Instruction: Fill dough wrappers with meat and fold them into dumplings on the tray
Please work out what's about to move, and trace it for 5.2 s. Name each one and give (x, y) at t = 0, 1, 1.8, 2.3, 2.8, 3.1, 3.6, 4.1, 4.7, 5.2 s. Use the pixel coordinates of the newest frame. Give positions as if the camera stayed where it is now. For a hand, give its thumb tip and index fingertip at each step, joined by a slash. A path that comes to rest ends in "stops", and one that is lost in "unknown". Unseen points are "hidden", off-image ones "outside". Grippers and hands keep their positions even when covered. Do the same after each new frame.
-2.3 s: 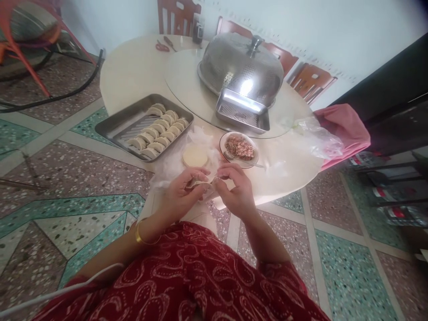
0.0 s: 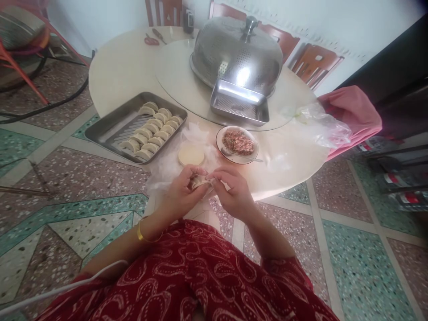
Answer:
crescent dumpling: (203, 183) (206, 186) (218, 198) (226, 206) (225, 205) stops
left hand: (208, 185)/(204, 177) (211, 181)/(211, 182) (229, 209)/(234, 209) (230, 208)/(236, 205) (230, 215)/(235, 212) (228, 215)/(229, 212) (226, 203)/(225, 198) (224, 206)/(221, 200) (218, 200)/(218, 203) (220, 204)/(219, 205)
right hand: (214, 180)/(205, 181) (226, 186)/(220, 176) (226, 179)/(215, 171) (228, 182)/(220, 175) (226, 182)/(217, 176) (224, 183)/(219, 186) (230, 183)/(219, 174) (228, 184)/(216, 175) (231, 183)/(217, 173) (227, 184)/(215, 173)

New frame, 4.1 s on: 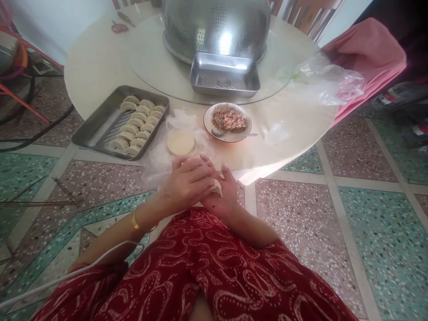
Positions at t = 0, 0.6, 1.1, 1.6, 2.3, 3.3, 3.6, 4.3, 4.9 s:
crescent dumpling: (217, 187) (213, 185) (214, 187) (214, 188) (207, 185) (204, 182) (203, 184) (200, 188) (201, 189)
left hand: (215, 187)/(212, 182) (208, 182)/(208, 184) (210, 185)/(209, 186) (213, 188)/(212, 183) (201, 184)/(199, 182) (191, 182)/(188, 186) (193, 183)/(190, 183) (195, 187)/(196, 182) (208, 194)/(209, 194)
right hand: (220, 165)/(204, 157) (221, 163)/(205, 155) (218, 165)/(203, 155) (218, 166)/(201, 156) (217, 165)/(202, 158) (217, 163)/(203, 154) (214, 163)/(199, 155) (209, 166)/(191, 160) (207, 168)/(191, 163)

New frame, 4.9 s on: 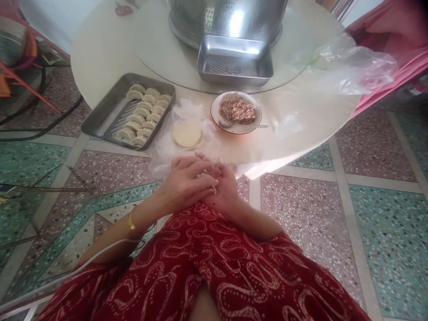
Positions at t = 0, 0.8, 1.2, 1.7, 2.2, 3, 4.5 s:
left hand: (214, 187)/(216, 186) (218, 195)/(212, 195) (209, 184)/(211, 179) (210, 185)/(213, 183) (214, 188)/(212, 190) (196, 177)/(196, 175) (201, 179)/(200, 178)

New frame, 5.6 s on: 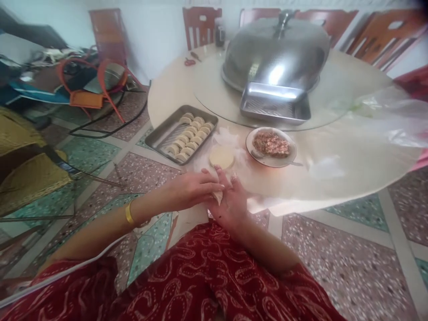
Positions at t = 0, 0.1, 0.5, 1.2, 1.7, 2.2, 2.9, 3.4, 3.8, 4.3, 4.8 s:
crescent dumpling: (218, 193) (208, 187) (174, 123) (181, 126) (180, 129) (179, 126) stops
left hand: (213, 197)/(224, 191) (203, 189)/(214, 182) (172, 125)/(177, 124) (180, 126)/(184, 126) (179, 127)/(182, 130) (177, 127)/(178, 129) (179, 127)/(181, 125) (177, 125)/(180, 122) (166, 128)/(169, 131) (215, 172)/(217, 165) (218, 168)/(218, 163)

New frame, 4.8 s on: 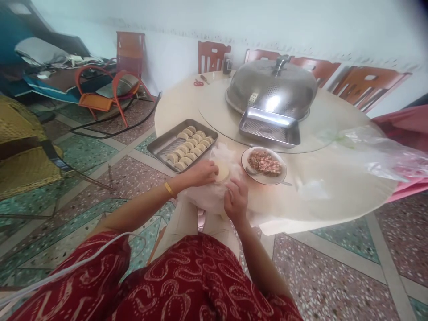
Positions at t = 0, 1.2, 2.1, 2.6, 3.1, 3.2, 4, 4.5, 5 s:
right hand: (229, 192)/(224, 186) (222, 193)/(218, 190) (221, 193)/(219, 193) (221, 193)/(218, 190) (221, 178)/(219, 181) (221, 178)/(220, 181) (218, 179)/(217, 181) (223, 172)/(221, 174) (220, 173)/(218, 174)

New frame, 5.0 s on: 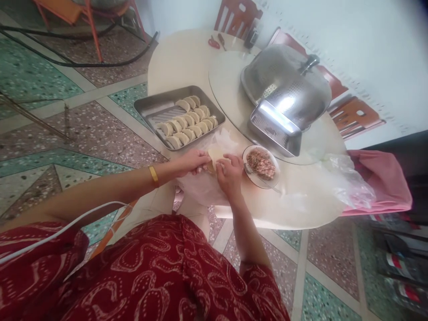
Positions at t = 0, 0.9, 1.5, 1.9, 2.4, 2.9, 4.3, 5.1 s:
left hand: (212, 162)/(207, 164) (211, 163)/(210, 163) (213, 158)/(207, 162) (212, 163)/(207, 164) (213, 162)/(207, 163) (210, 163)/(207, 162) (210, 160)/(208, 162) (212, 157)/(213, 153)
right hand: (219, 163)/(215, 163) (216, 158)/(214, 161) (216, 157)/(215, 161) (215, 156)/(217, 163) (215, 157)/(217, 163) (215, 156)/(216, 162) (223, 158)/(221, 152) (221, 153)/(218, 154)

